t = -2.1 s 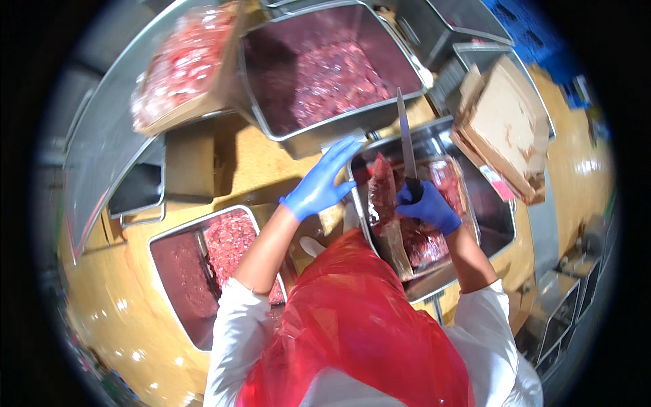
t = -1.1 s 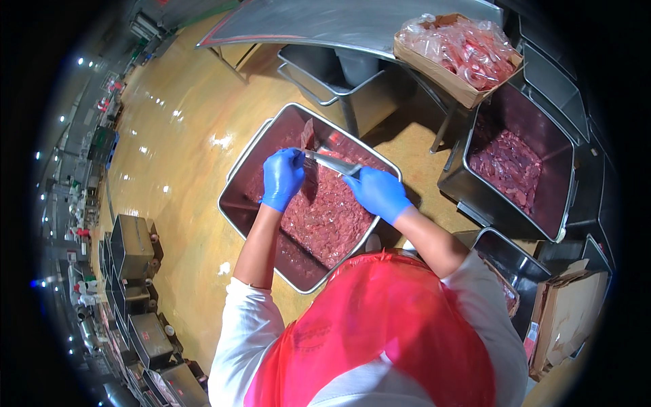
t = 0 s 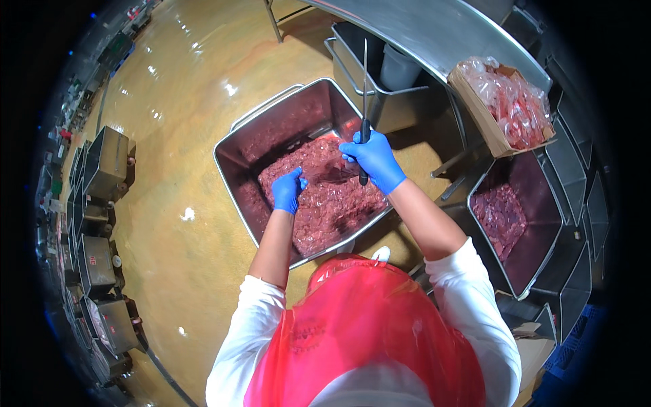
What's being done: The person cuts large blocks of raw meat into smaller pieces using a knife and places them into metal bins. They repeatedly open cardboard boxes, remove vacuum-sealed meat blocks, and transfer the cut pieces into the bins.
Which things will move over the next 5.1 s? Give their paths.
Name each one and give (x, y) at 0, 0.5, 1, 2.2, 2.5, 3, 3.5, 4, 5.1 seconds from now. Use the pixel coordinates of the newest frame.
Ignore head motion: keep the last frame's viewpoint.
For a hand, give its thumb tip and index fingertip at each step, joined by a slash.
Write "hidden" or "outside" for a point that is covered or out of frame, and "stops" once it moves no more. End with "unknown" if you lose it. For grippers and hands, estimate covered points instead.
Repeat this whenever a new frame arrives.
black-handled knife: (365, 114) (329, 80) (459, 249) (434, 333) (467, 336) (523, 269) (459, 151) (379, 80) (338, 115)
plastic bag of meat: (328, 171) (314, 148) (343, 113) hidden hidden hidden hidden hidden hidden
plastic bag of meat: hidden hidden hidden (431, 312) (456, 317) (482, 255) (414, 190) (319, 160) (305, 180)
left hand: (298, 168)/(301, 174) (305, 129)/(305, 125) (340, 102)/(340, 101) (369, 205)/(371, 198) (422, 258)/(428, 256) (456, 241)/(475, 230) (408, 166)/(407, 161) (288, 151)/(286, 146) (270, 189)/(273, 190)
right hand: (342, 145)/(356, 144) (313, 114)/(330, 117) (439, 264)/(435, 270) (426, 316)/(422, 320) (451, 319)/(449, 326) (500, 268)/(503, 277) (440, 164)/(437, 165) (366, 119)/(376, 119) (319, 161)/(329, 154)

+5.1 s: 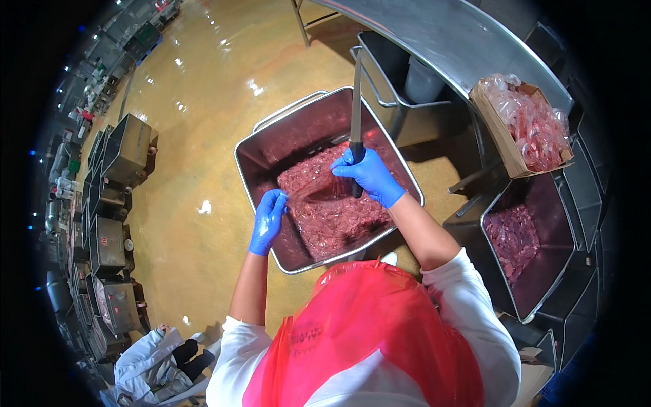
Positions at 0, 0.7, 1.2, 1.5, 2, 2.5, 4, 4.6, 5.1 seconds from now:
black-handled knife: (356, 127) (404, 189) (367, 146) (388, 210) (395, 143) (321, 87) hidden (479, 369) (521, 240)
plastic bag of meat: (320, 188) (343, 180) (337, 196) (334, 211) (340, 172) (319, 165) hidden hidden hidden
plastic bag of meat: hidden hidden hidden hidden hidden hidden hidden (472, 336) (485, 203)
left hand: (286, 194)/(289, 195) (339, 166)/(337, 163) (315, 186)/(315, 187) (327, 184)/(329, 183) (303, 172)/(305, 169) (323, 136)/(323, 136) (458, 184)/(467, 180) (452, 301)/(472, 292) (464, 196)/(462, 190)
right hand: (335, 171)/(345, 165) (415, 208)/(427, 213) (374, 159)/(384, 162) (374, 209)/(374, 214) (368, 155)/(381, 156) (313, 123)/(324, 125) (426, 345)/(421, 346) (474, 348)/(471, 358) (509, 248)/(499, 252)

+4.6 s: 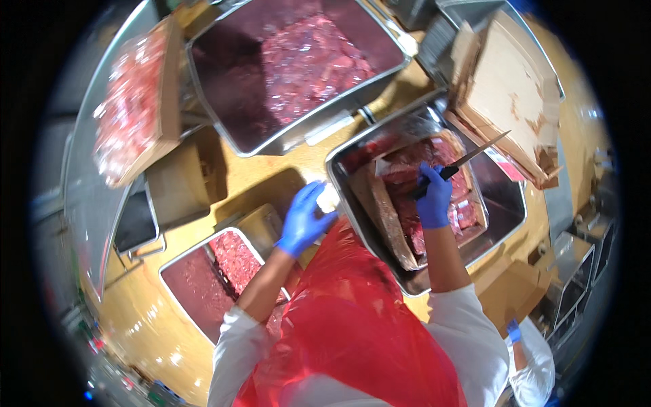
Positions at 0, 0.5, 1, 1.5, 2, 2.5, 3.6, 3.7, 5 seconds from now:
black-handled knife: (459, 163) (207, 188) (189, 323) (189, 348) (213, 260) (192, 281) (165, 275) (175, 257) (424, 171)
plastic bag of meat: (402, 171) (180, 254) (179, 343) (197, 349) (214, 340) (209, 324) (199, 335) (199, 330) hidden
left hand: (333, 216)/(324, 186) (182, 276)/(179, 276) (163, 350)/(164, 352) (194, 355)/(198, 358) (202, 345)/(206, 343) (205, 346)/(207, 346) (189, 342)/(191, 336) (191, 339)/(192, 333) (220, 192)/(216, 176)
right hand: (422, 169)/(435, 176) (220, 206)/(232, 217) (202, 323)/(208, 304) (197, 347)/(199, 333) (229, 266)/(240, 255) (212, 301)/(212, 295) (187, 291)/(191, 280) (202, 276)/(208, 266) (405, 186)/(411, 191)

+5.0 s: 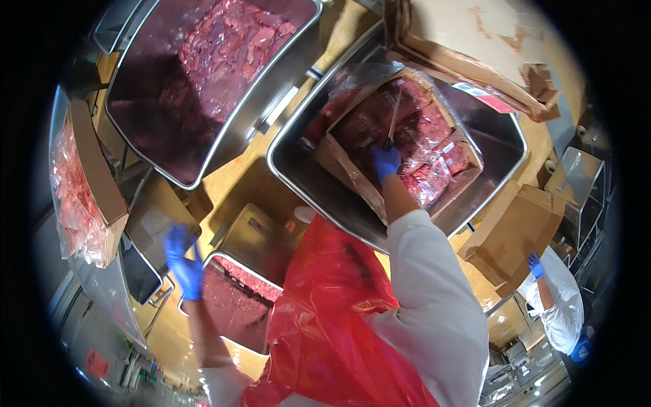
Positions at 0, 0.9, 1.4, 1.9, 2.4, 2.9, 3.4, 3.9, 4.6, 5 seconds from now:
black-handled knife: (394, 120) (429, 110) (418, 121) (420, 119) (302, 157) (159, 331) (183, 327) (236, 367) (234, 309) (227, 316)
plastic bag of meat: hidden hidden hidden (369, 143) (281, 224) (220, 345) (208, 360) (243, 367) (243, 358) (235, 351)
left hand: (181, 241)/(172, 227) (252, 259)/(250, 253) (262, 311)/(261, 309) (258, 277)/(256, 273) (248, 240)/(208, 211) (218, 350)/(216, 346) (216, 368)/(215, 366) (241, 376)/(243, 375) (245, 368)/(245, 366) (238, 374)/(236, 372)
right hand: (377, 144)/(386, 147) (393, 122)/(399, 124) (399, 123)/(404, 129) (386, 133)/(394, 135) (311, 235)/(322, 221) (210, 340)/(201, 334) (200, 330)/(198, 309) (238, 360)/(234, 348) (250, 314)/(252, 308) (249, 323)/(247, 320)

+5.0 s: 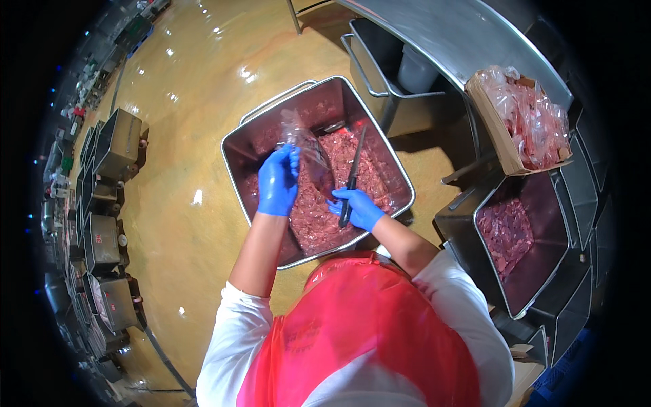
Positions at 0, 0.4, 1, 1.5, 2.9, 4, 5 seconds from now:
black-handled knife: (354, 173) (361, 155) (339, 78) (380, 115) (424, 346) (470, 345) (371, 181)
plastic bag of meat: (310, 158) (297, 169) (305, 156) (295, 152) hidden hidden hidden
plastic bag of meat: hidden hidden hidden hidden (422, 319) (467, 304) (323, 142)
left hand: (285, 149)/(288, 148) (256, 156)/(260, 157) (289, 162)/(289, 175) (284, 125)/(290, 125) (524, 97)/(524, 87) (456, 290)/(487, 278) (314, 128)/(312, 125)
right hand: (335, 195)/(338, 193) (334, 169)/(343, 167) (310, 123)/(320, 116) (367, 148)/(375, 150) (421, 332)/(414, 332) (462, 325)/(459, 333) (382, 209)/(394, 213)

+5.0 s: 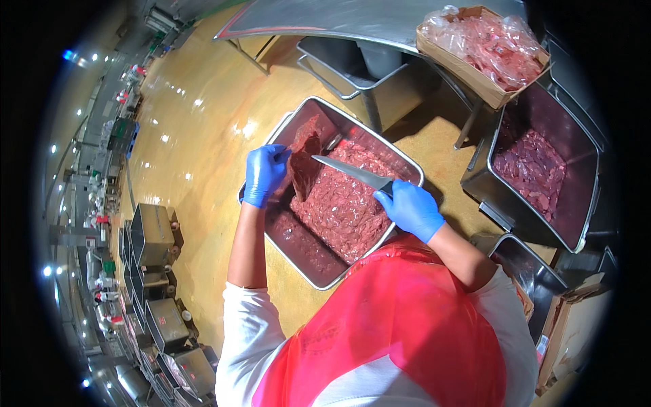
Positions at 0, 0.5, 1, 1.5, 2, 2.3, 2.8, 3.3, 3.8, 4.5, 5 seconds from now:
black-handled knife: (360, 175) (323, 159) (363, 190) (343, 121) (274, 102) (352, 88) (492, 290) (467, 338) (473, 345) (495, 330) (555, 243)
plastic bag of meat: (303, 161) (314, 183) (317, 185) (322, 170) (300, 164) (285, 140) (344, 40) hidden hidden hidden hidden
plastic bag of meat: hidden hidden hidden hidden hidden hidden hidden (467, 316) (468, 312) (487, 311) (493, 232)
left hand: (289, 152)/(288, 151) (294, 180)/(293, 182) (292, 172)/(297, 168) (289, 178)/(290, 178) (296, 143)/(292, 133) (265, 138)/(269, 135) (356, 43)/(352, 37) (468, 45)/(473, 42) (413, 75)/(417, 70) (420, 168)/(428, 167) (472, 220)/(477, 212)
right hand: (380, 195)/(397, 195) (341, 165)/(353, 162) (361, 209)/(363, 210) (333, 147)/(342, 144) (280, 133)/(292, 126) (342, 125)/(356, 129) (478, 292)/(477, 294) (457, 327)/(451, 330) (470, 329)/(466, 332) (481, 318)/(482, 323) (512, 253)/(520, 258)

